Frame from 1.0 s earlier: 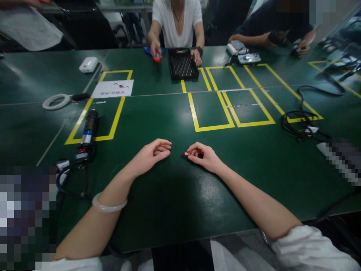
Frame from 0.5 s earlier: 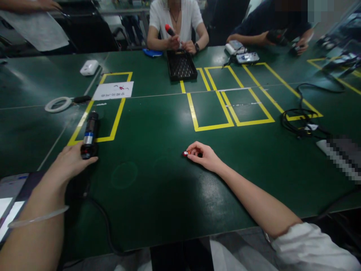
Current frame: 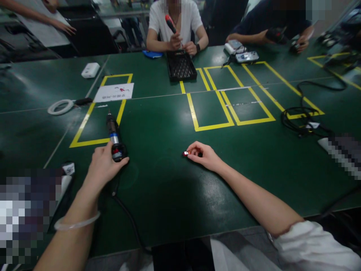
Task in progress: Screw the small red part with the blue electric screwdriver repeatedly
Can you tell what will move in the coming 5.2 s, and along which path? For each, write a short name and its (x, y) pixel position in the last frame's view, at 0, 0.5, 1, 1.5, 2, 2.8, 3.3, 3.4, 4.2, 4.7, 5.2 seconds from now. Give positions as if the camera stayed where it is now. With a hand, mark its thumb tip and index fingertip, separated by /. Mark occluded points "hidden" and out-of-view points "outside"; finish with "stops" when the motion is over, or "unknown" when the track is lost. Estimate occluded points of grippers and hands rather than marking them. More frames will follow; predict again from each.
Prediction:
black and blue electric screwdriver: (114, 136) (171, 133) (181, 134) (182, 135) (177, 135) (95, 137) (92, 137) stops
small red part: (186, 154) (188, 152) (189, 151) (188, 151) (178, 154) (96, 155) (94, 153) (91, 149) (150, 153) (185, 155) (184, 154)
left hand: (128, 157)/(116, 145) (177, 160)/(172, 138) (188, 163)/(182, 140) (191, 154)/(182, 136) (181, 155)/(175, 136) (102, 153)/(90, 144) (99, 152)/(88, 153) (99, 149)/(89, 149) (187, 155)/(189, 144) (187, 153)/(186, 155) (187, 158)/(184, 152)
right hand: (188, 156)/(187, 153) (190, 154)/(190, 151) (192, 154)/(190, 151) (194, 151)/(189, 150) (194, 152)/(188, 147) (193, 152)/(188, 150) (192, 152)/(188, 151) (192, 152)/(188, 151) (186, 161)/(185, 157) (186, 158)/(186, 153) (186, 158)/(187, 154)

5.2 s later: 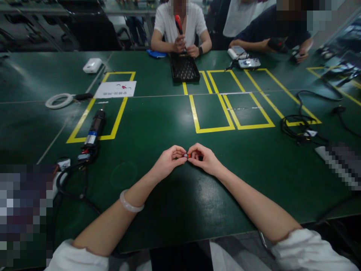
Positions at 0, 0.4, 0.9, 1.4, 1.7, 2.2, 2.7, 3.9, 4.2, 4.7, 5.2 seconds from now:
black and blue electric screwdriver: (93, 133) (93, 133) (106, 134) (118, 135) (124, 136) (177, 135) (181, 136) (117, 138) (91, 137) (87, 136) (87, 136)
small red part: (186, 156) (186, 156) (185, 157) (186, 157) (186, 156) (190, 152) (187, 154) (119, 156) (92, 154) (90, 153) (173, 155)
right hand: (188, 159)/(188, 156) (189, 160)/(188, 156) (188, 160)/(188, 156) (189, 160)/(188, 156) (188, 159)/(188, 155) (192, 155)/(191, 152) (191, 155)/(188, 152) (193, 154)/(190, 154) (193, 155)/(189, 154) (193, 154)/(189, 154) (190, 159)/(187, 154)

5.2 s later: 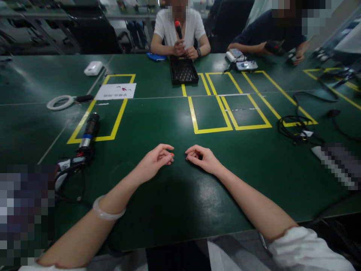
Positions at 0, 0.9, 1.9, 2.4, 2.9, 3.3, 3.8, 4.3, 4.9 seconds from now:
black and blue electric screwdriver: (87, 137) (87, 137) (87, 137) (88, 137) (110, 135) (162, 136) (180, 137) (179, 137) (164, 137)
small red part: (171, 155) (185, 157) (184, 158) (184, 159) (184, 158) (185, 155) (187, 154) (187, 155) (164, 157)
left hand: (171, 155)/(172, 149) (185, 157)/(184, 160) (147, 149)/(142, 135) (89, 159)/(83, 145) (120, 157)/(110, 143) (168, 164)/(163, 141) (185, 165)/(180, 142) (189, 161)/(181, 140) (168, 157)/(162, 139)

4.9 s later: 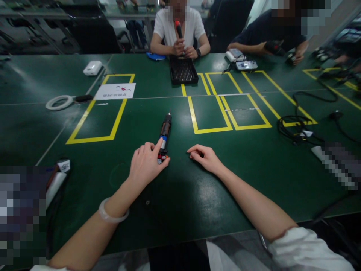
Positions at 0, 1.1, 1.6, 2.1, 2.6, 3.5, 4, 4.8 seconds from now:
black and blue electric screwdriver: (164, 138) (90, 137) (90, 137) (90, 137) (90, 137) (90, 137) (90, 136) (151, 135)
small red part: (164, 157) (92, 154) (98, 148) (182, 159) (183, 156) stops
left hand: (168, 157)/(162, 139) (97, 154)/(87, 154) (105, 148)/(97, 148) (183, 154)/(187, 146) (184, 156)/(183, 157) (172, 152)/(171, 142) (91, 160)/(83, 145) (159, 162)/(151, 142)
right hand: (192, 154)/(188, 153) (188, 156)/(185, 155) (186, 157)/(183, 156) (184, 162)/(182, 155) (183, 160)/(184, 154) stops

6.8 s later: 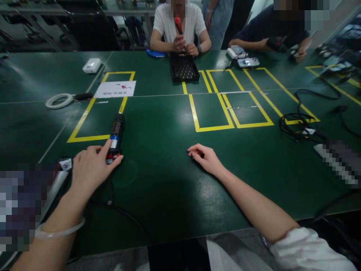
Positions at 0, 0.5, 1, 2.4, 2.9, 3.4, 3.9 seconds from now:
black and blue electric screwdriver: (115, 138) (88, 137) (87, 136) (87, 136) (87, 136) (97, 136) (105, 136)
small red part: (116, 157) (88, 155) hidden (186, 154) stops
left hand: (121, 155)/(110, 141) (94, 153)/(83, 145) unknown
right hand: (193, 154)/(188, 152) (192, 154)/(187, 153) (192, 154)/(187, 153) (187, 156)/(187, 151) (188, 157)/(187, 153) stops

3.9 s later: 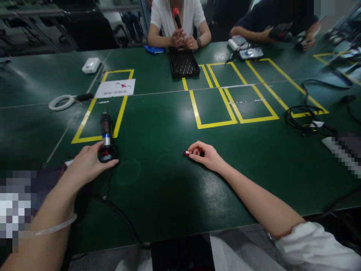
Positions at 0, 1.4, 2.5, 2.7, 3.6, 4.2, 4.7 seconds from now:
black and blue electric screwdriver: (107, 136) (181, 132) (109, 138) (96, 137) (91, 136) stops
small red part: (187, 153) (187, 150) (112, 156) (100, 154) (179, 150) (190, 151) (188, 148)
left hand: (118, 158)/(107, 143) (190, 153)/(182, 134) (116, 157)/(107, 141) (105, 154)/(94, 141) (178, 149)/(182, 142) (190, 151)/(189, 153) (189, 153)/(187, 146)
right hand: (189, 156)/(189, 152) (195, 151)/(186, 148) (194, 152)/(187, 152) (194, 152)/(187, 152) (190, 157)/(186, 149) (189, 155)/(188, 151) (189, 153)/(191, 147)

